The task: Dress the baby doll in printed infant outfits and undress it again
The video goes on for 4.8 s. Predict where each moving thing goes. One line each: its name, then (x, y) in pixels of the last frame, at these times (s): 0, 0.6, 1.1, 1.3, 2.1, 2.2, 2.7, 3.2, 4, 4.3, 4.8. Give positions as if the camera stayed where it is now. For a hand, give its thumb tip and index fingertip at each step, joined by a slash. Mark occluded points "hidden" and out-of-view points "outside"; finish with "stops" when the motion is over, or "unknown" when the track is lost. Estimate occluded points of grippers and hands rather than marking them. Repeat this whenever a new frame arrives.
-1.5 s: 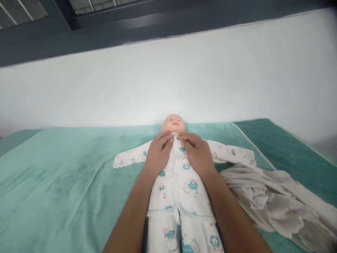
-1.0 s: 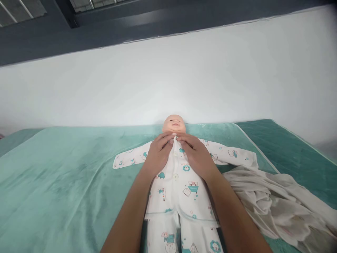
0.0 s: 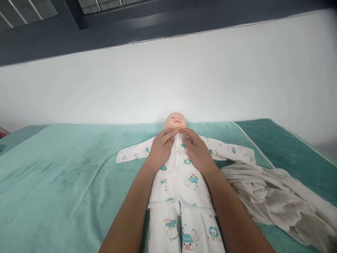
left hand: (172, 137)/(183, 132) (173, 136)/(182, 133) (172, 136)/(181, 133) (172, 137)/(181, 133) (172, 137)/(181, 134) (171, 137)/(181, 134) (174, 146)/(180, 143) (172, 154)/(179, 149) (177, 151)/(179, 152) (176, 150)/(181, 152) (178, 167)/(182, 170)
right hand: (185, 138)/(179, 131) (184, 138)/(178, 131) (184, 138)/(178, 132) (183, 138)/(177, 131) (184, 139)/(179, 133) (184, 139)/(179, 133) (186, 145)/(183, 137) (188, 156)/(181, 152) (183, 159)/(175, 153) (189, 154)/(183, 156) (189, 157)/(185, 168)

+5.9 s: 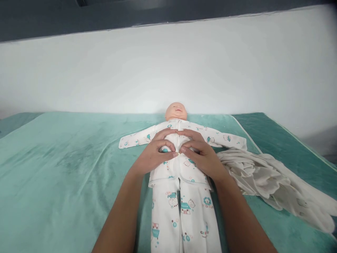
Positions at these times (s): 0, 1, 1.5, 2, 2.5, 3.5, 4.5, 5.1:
baby doll: (178, 145) (178, 145) (178, 145) (178, 145) (178, 145) (178, 145) (177, 145) (187, 144)
printed white baby shirt: (179, 152) (179, 152) (179, 152) (197, 139) (199, 138) (209, 159) (151, 156) (156, 158)
left hand: (178, 153)/(175, 156) (181, 154)/(184, 151) (178, 153)/(174, 154) (141, 133)/(137, 136) (154, 137)/(152, 136) (155, 130)/(154, 127) (145, 132)/(148, 132) (139, 132)/(144, 128)
right hand: (182, 149)/(180, 154) (182, 146)/(184, 149) (179, 150)/(183, 153) (213, 136)/(207, 138) (213, 136)/(211, 141) (196, 127)/(190, 124) (153, 138)/(154, 137) (159, 129)/(158, 127)

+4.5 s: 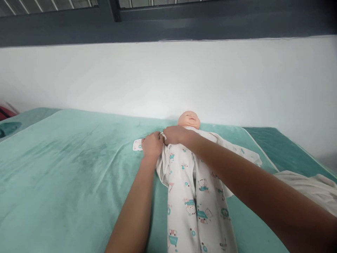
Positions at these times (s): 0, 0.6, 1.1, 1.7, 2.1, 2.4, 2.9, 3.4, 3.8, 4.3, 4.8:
baby doll: (191, 152) (202, 152) (203, 152) (194, 149) (194, 149) (194, 149) (189, 143) (186, 142) (186, 144) (181, 146) (184, 147)
printed white baby shirt: (164, 160) (166, 165) (167, 164) (162, 167) (228, 167) (242, 166) (247, 168) (246, 169) (243, 166) (242, 165) (253, 168)
left hand: (160, 136)/(161, 137) (155, 136)/(158, 133) (155, 141)/(158, 136) (156, 141)/(159, 139) (165, 141)/(172, 131) (217, 144)/(220, 143) (218, 146)/(219, 145) (216, 149)/(219, 148) (213, 140)/(215, 140) (205, 135)/(210, 135) (212, 145)/(214, 141)
right hand: (168, 143)/(168, 142) (176, 135)/(174, 133) (176, 135)/(174, 131) (200, 133)/(196, 130) (217, 147)/(217, 138) (229, 144)/(223, 137) (230, 143)/(228, 141) (232, 142)/(228, 143) (234, 142)/(230, 141) (235, 141)/(234, 140) (238, 140)/(233, 138)

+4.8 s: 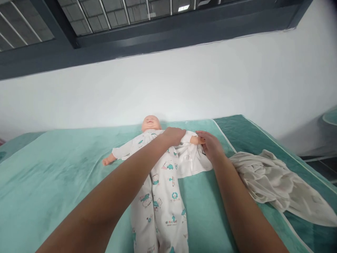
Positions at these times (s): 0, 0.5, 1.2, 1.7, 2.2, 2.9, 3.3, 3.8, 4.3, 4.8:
printed white baby shirt: (192, 158) (185, 169) stops
printed white baby pants: (158, 194) (158, 194) (152, 201) (155, 210) (158, 214) (156, 220) (157, 209) (157, 196) (158, 200) (157, 206)
left hand: (179, 143)/(182, 138) (149, 137)/(151, 135) (144, 150)/(140, 141) (143, 152)/(140, 154) (138, 169)/(138, 167) (135, 173)/(135, 174) (137, 163)/(136, 162) (139, 156)/(139, 153) (141, 176)/(138, 183) (141, 175)/(138, 181)
right hand: (199, 135)/(197, 133) (178, 141)/(178, 136) (147, 140)/(153, 137) (171, 157)/(182, 169) (170, 154)/(177, 167) (165, 169)/(177, 178) (163, 171)/(168, 167) (164, 160)/(167, 160) (169, 162)/(171, 164) (167, 177)/(177, 183)

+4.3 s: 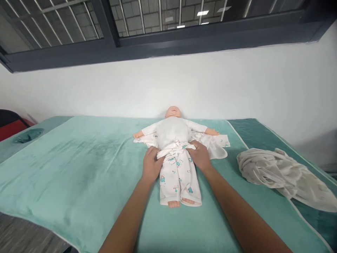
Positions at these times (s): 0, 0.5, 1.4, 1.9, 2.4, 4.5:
printed white baby pants: (179, 174) (178, 177) (179, 179) (179, 179) (178, 181) (179, 229)
left hand: (164, 154)/(161, 159) (163, 154)/(160, 158) (165, 166)/(162, 171) (167, 168)/(164, 164) (168, 168)/(164, 164) (151, 242)/(166, 205)
right hand: (187, 147)/(188, 149) (186, 157)/(195, 163) (192, 160)/(192, 159) (192, 160)/(192, 155) (190, 170)/(196, 175) (198, 234)/(199, 223)

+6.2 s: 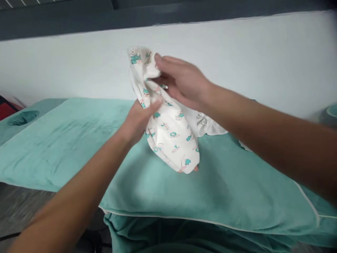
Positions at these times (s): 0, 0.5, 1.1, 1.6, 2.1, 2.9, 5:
baby doll: hidden (180, 120) (169, 112) (125, 113) (122, 114) stops
printed white baby shirt: (205, 124) (205, 124) (205, 124) (205, 124) (205, 124) (201, 119) hidden
printed white baby pants: (163, 119) (164, 157) (151, 147) (151, 147) (151, 147) (169, 138) hidden
left hand: (162, 97)/(162, 95) (163, 126)/(159, 118) (159, 103)/(162, 107) (114, 113)/(120, 115) (111, 115)/(107, 114) (171, 120)/(177, 105) unknown
right hand: (153, 62)/(156, 77) (177, 99)/(185, 92) (166, 90)/(170, 96) (128, 95)/(132, 96) (144, 95)/(150, 103) (180, 101)/(181, 104) (176, 151)/(171, 149)

